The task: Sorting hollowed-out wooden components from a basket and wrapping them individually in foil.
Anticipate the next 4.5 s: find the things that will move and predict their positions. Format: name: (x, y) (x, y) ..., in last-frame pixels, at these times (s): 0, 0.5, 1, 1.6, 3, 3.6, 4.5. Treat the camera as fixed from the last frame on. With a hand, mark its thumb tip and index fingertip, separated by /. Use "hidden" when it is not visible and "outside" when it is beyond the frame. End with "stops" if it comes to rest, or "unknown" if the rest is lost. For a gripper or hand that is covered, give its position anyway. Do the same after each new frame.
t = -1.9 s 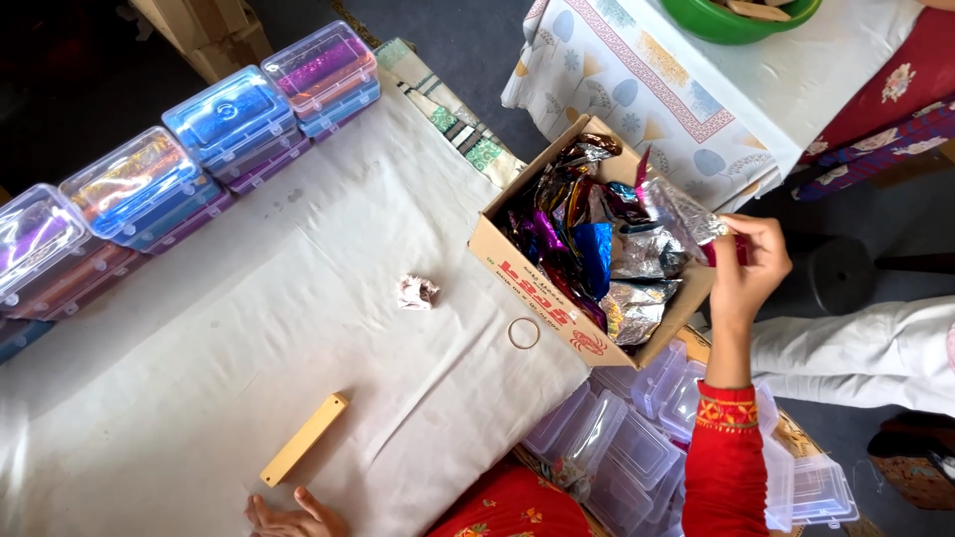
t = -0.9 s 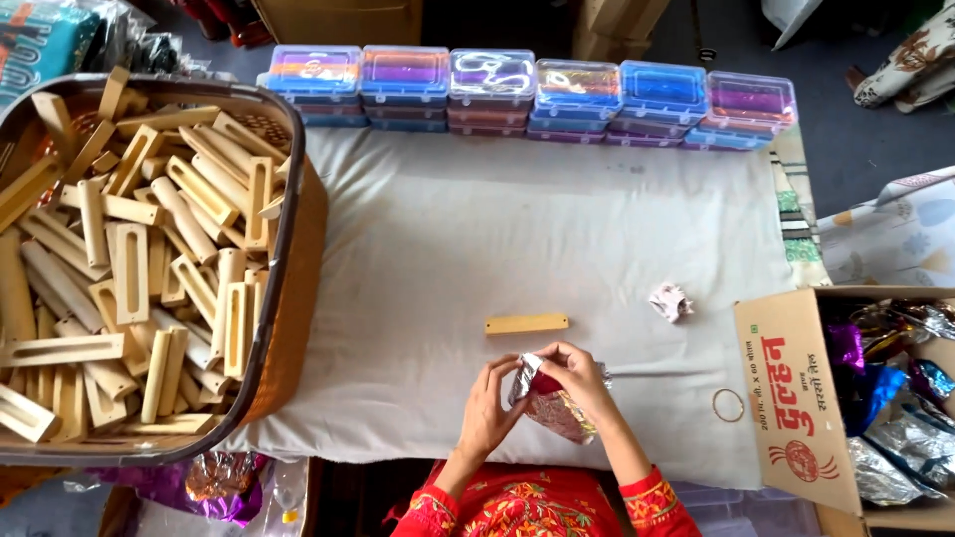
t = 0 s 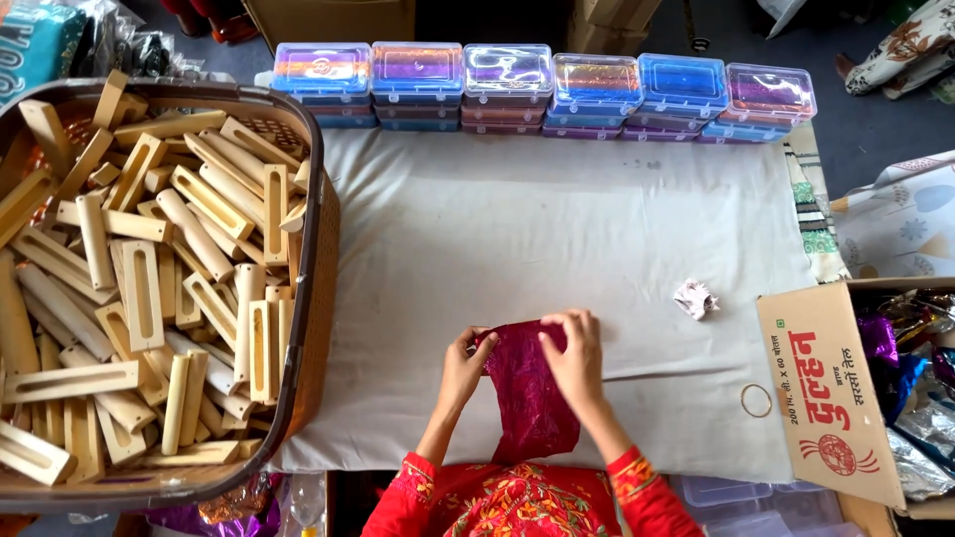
magenta and silver foil sheet: (531, 388) (495, 363) (512, 347) (521, 360) (490, 348) (487, 341) (520, 303)
hollowed wooden piece: (555, 325) (555, 325) (555, 325) (555, 325) (551, 321) (550, 328) (525, 338)
left hand: (493, 334)/(495, 334) (475, 322)/(450, 306) (507, 362)/(504, 343) (500, 377)/(485, 357) (487, 367)/(472, 328) (485, 355)/(476, 316) (504, 325)/(503, 288)
right hand: (535, 338)/(541, 323) (483, 377)/(491, 329) (528, 312)/(524, 302) (542, 330)/(537, 299) (532, 330)/(536, 306) (562, 343)/(561, 319) (536, 353)/(536, 328)

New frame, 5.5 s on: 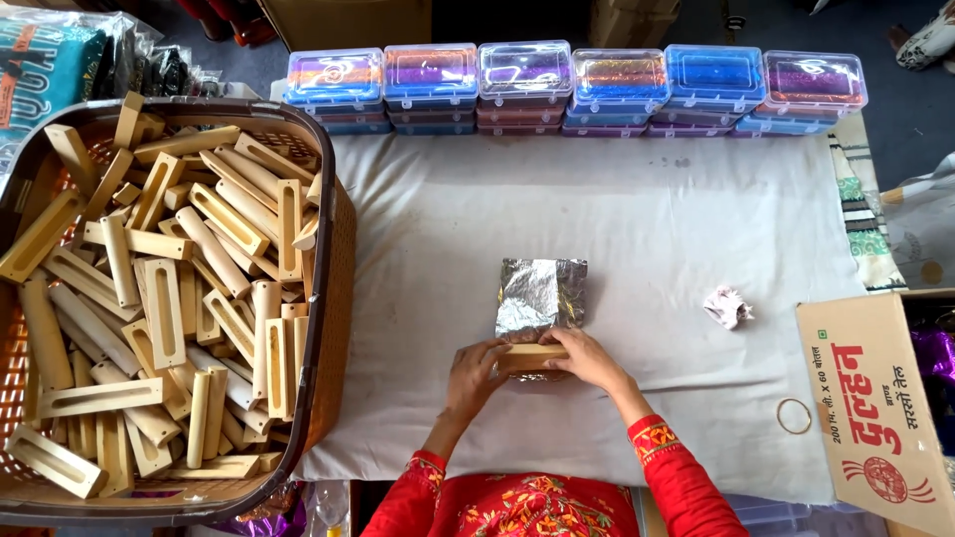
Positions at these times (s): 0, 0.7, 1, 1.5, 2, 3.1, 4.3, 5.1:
magenta and silver foil sheet: (540, 310) (540, 341) (553, 342) (546, 339) (549, 335) (534, 336) (537, 333) (534, 325)
left hand: (512, 371)/(506, 345) (522, 374)/(520, 353) (516, 356)/(508, 355) (512, 350)/(510, 348) (524, 351)/(515, 345) (518, 358)/(525, 331) (510, 355)/(494, 332) (497, 329)/(479, 305)
right hand: (544, 364)/(544, 342) (551, 354)/(548, 336) (562, 352)/(557, 339) (568, 346)/(563, 330) (553, 335)/(552, 325) (554, 349)/(544, 324) (552, 350)/(566, 323) (549, 336)/(570, 316)

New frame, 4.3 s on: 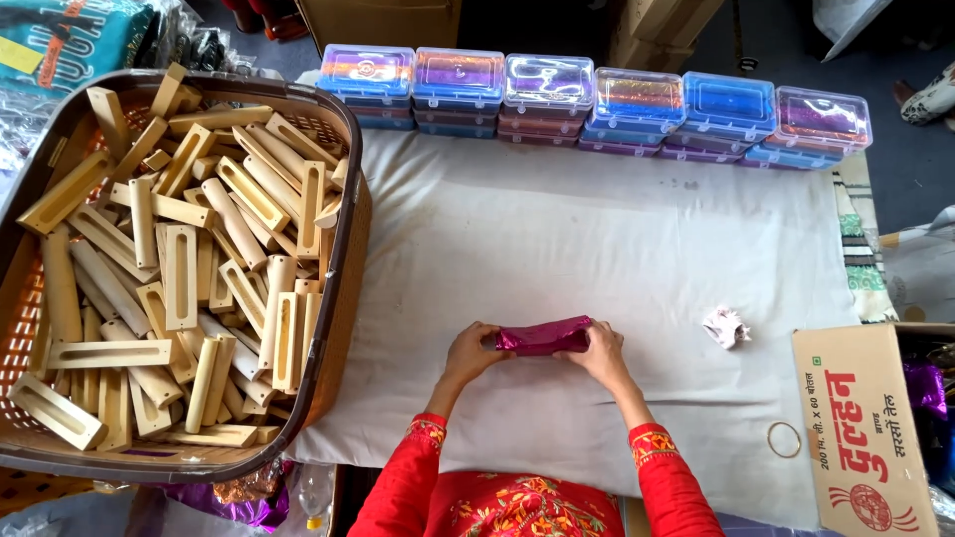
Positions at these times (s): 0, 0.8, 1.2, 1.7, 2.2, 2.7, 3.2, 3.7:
magenta and silver foil sheet: (542, 337) (539, 329) (546, 327) (546, 328) (533, 328) (536, 338) (535, 335) (503, 286)
left hand: (514, 356)/(499, 333) (502, 330)/(486, 305) (520, 326)/(520, 322) (518, 323)/(518, 323) (521, 342)/(519, 324) (517, 336)/(523, 329) (523, 344)/(520, 324) (491, 315)/(476, 299)
right hand: (555, 355)/(570, 330) (553, 340)/(575, 324) (551, 339)/(573, 322) (548, 340)/(569, 295) (551, 334)/(546, 320) (551, 332)/(549, 322) (552, 342)/(546, 323) (564, 338)/(579, 308)

